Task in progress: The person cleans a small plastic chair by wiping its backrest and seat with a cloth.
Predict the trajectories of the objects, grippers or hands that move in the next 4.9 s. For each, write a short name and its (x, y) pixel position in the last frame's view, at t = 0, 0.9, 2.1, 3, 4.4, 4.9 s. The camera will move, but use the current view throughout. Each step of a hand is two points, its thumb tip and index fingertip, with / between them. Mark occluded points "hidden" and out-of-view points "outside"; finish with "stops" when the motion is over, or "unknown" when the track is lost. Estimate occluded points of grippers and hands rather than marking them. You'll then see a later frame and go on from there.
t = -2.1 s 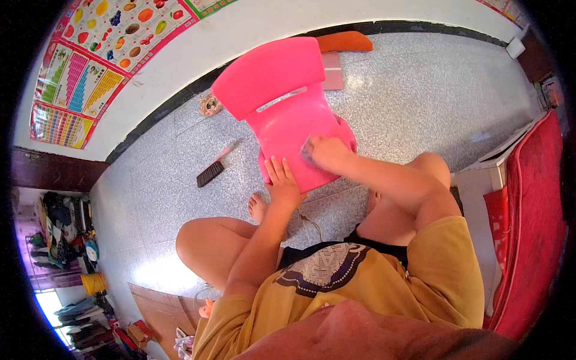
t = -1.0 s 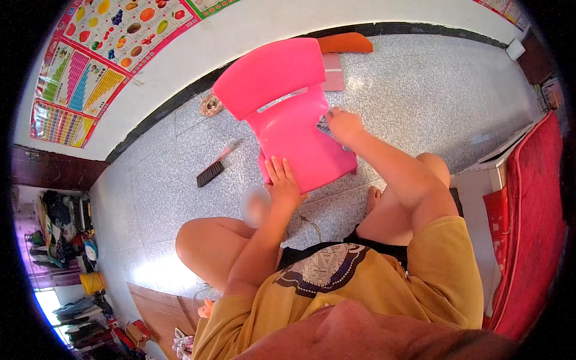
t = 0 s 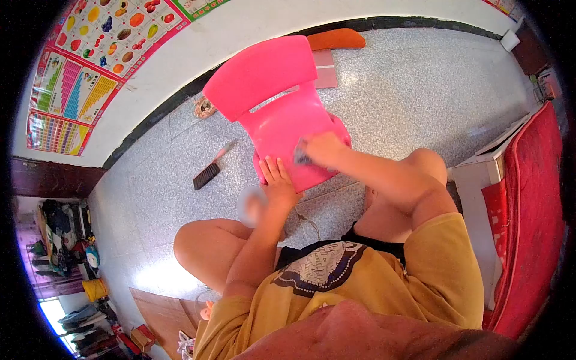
grey striped cloth: (301, 154) (312, 131) (318, 123) (298, 153) (276, 140) (280, 144)
left hand: (303, 195)/(277, 159) (303, 195)/(276, 159) (303, 194)/(277, 159) (302, 195)/(277, 160) (279, 155)/(276, 143) (283, 159)/(278, 148)
right hand: (310, 152)/(304, 144) (318, 136)/(317, 129) (321, 123)/(321, 118) (305, 154)/(300, 146) (314, 165)/(307, 136) (314, 165)/(307, 136)

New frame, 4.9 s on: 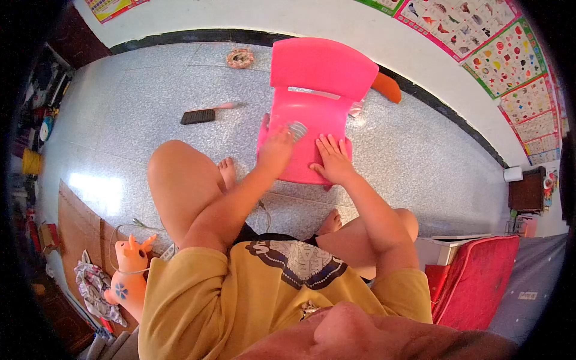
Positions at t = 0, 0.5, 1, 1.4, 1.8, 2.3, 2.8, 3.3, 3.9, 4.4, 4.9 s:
grey striped cloth: (295, 131) (310, 143) (303, 146) (305, 149) (303, 139) (307, 127) (312, 116) (309, 163) (318, 115) (309, 161) (301, 117)
left hand: (289, 145)/(291, 133) (301, 159)/(307, 142) (294, 145)/(296, 132) (292, 146)/(293, 134) (283, 141)/(282, 125) (277, 131)/(269, 117) stops
right hand: (311, 166)/(320, 140) (311, 161)/(320, 135) (330, 137)/(333, 124) (310, 146)/(313, 127) (313, 143)/(316, 122) unknown

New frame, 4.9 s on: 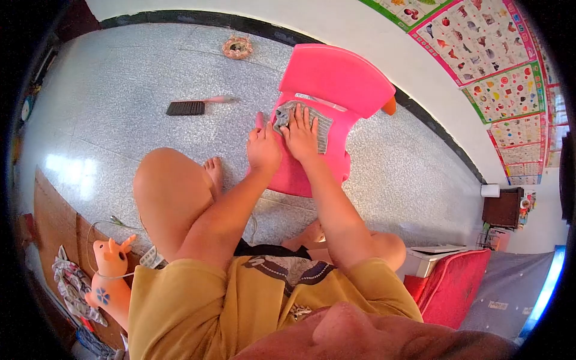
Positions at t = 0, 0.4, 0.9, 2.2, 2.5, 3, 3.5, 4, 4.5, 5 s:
grey striped cloth: (303, 125) (305, 168) (332, 130) (316, 122) (310, 147) (315, 164) (328, 135) (308, 166) (306, 123) (305, 149)
right hand: (281, 127)/(291, 109) (291, 184)/(294, 162) (312, 135)/(329, 118) (295, 126)/(305, 109) (294, 159)/(299, 140) (303, 174)/(311, 156) (318, 140)/(326, 125) (293, 176)/(297, 157) (287, 123)/(296, 106) (289, 160)/(294, 141)

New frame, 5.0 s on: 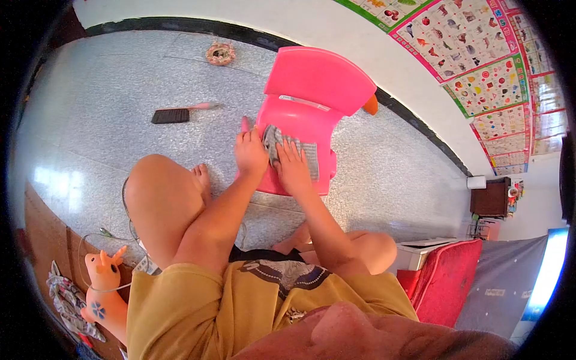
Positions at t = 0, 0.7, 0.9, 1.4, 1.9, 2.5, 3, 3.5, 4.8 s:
grey striped cloth: (290, 151) (304, 129) (301, 141) (314, 130) (315, 133) (297, 165) (287, 139) (280, 165) (283, 145)
left hand: (260, 143)/(255, 127) (260, 143)/(256, 127) (261, 144)/(255, 127) (260, 143)/(256, 127) (260, 143)/(255, 127) (258, 141)/(255, 128) (249, 137)/(249, 126) (248, 137)/(253, 130) (244, 139)/(243, 130)
right hand: (275, 164)/(279, 144) (286, 133)/(294, 116) (285, 149)/(294, 131) (305, 138)/(321, 124) (305, 144)/(320, 131) (283, 175)/(283, 157) (266, 144)/(269, 126) (262, 175)/(262, 157) (300, 297)/(277, 288)

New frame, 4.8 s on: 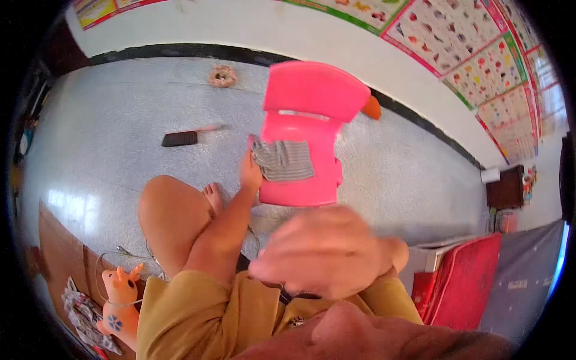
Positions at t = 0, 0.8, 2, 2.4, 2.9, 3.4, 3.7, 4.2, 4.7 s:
grey striped cloth: (284, 159) (284, 159) (324, 181) (328, 176) (329, 161) (324, 175) (324, 150) (324, 181) (323, 153)
left hand: (250, 156)/(249, 148) (253, 156)/(253, 149) (259, 154)/(255, 145) (283, 166)/(277, 149) (284, 166)/(280, 149) (281, 167)/(278, 149) (282, 165)/(279, 150) (279, 163)/(277, 152) (276, 165)/(277, 152)
right hand: (283, 293)/(254, 280) (235, 247)/(244, 235) (294, 191)/(301, 172) (304, 177)/(319, 161) (310, 157)/(322, 143) (288, 181)/(295, 162) (293, 150)/(302, 135) (289, 193)/(295, 173) (294, 154)/(302, 137)

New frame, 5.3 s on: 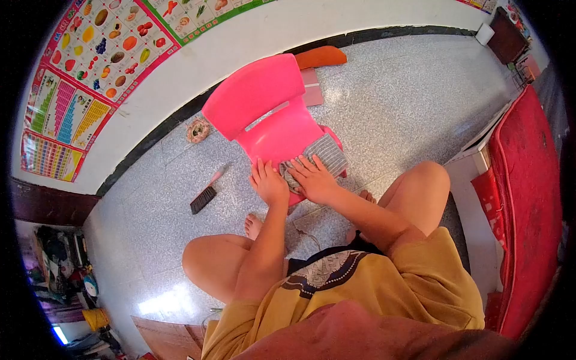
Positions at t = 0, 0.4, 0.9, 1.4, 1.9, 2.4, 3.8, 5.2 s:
grey striped cloth: (314, 161) (303, 141) (309, 153) (313, 156) (316, 151) (304, 142) (308, 133) (309, 161)
right hand: (297, 189)/(291, 170) (284, 161)/(277, 142) (290, 181)/(284, 161) (289, 184)/(284, 169) (322, 143)/(326, 125) (285, 163)/(284, 143) (298, 144)/(298, 125) (293, 185)/(290, 163)

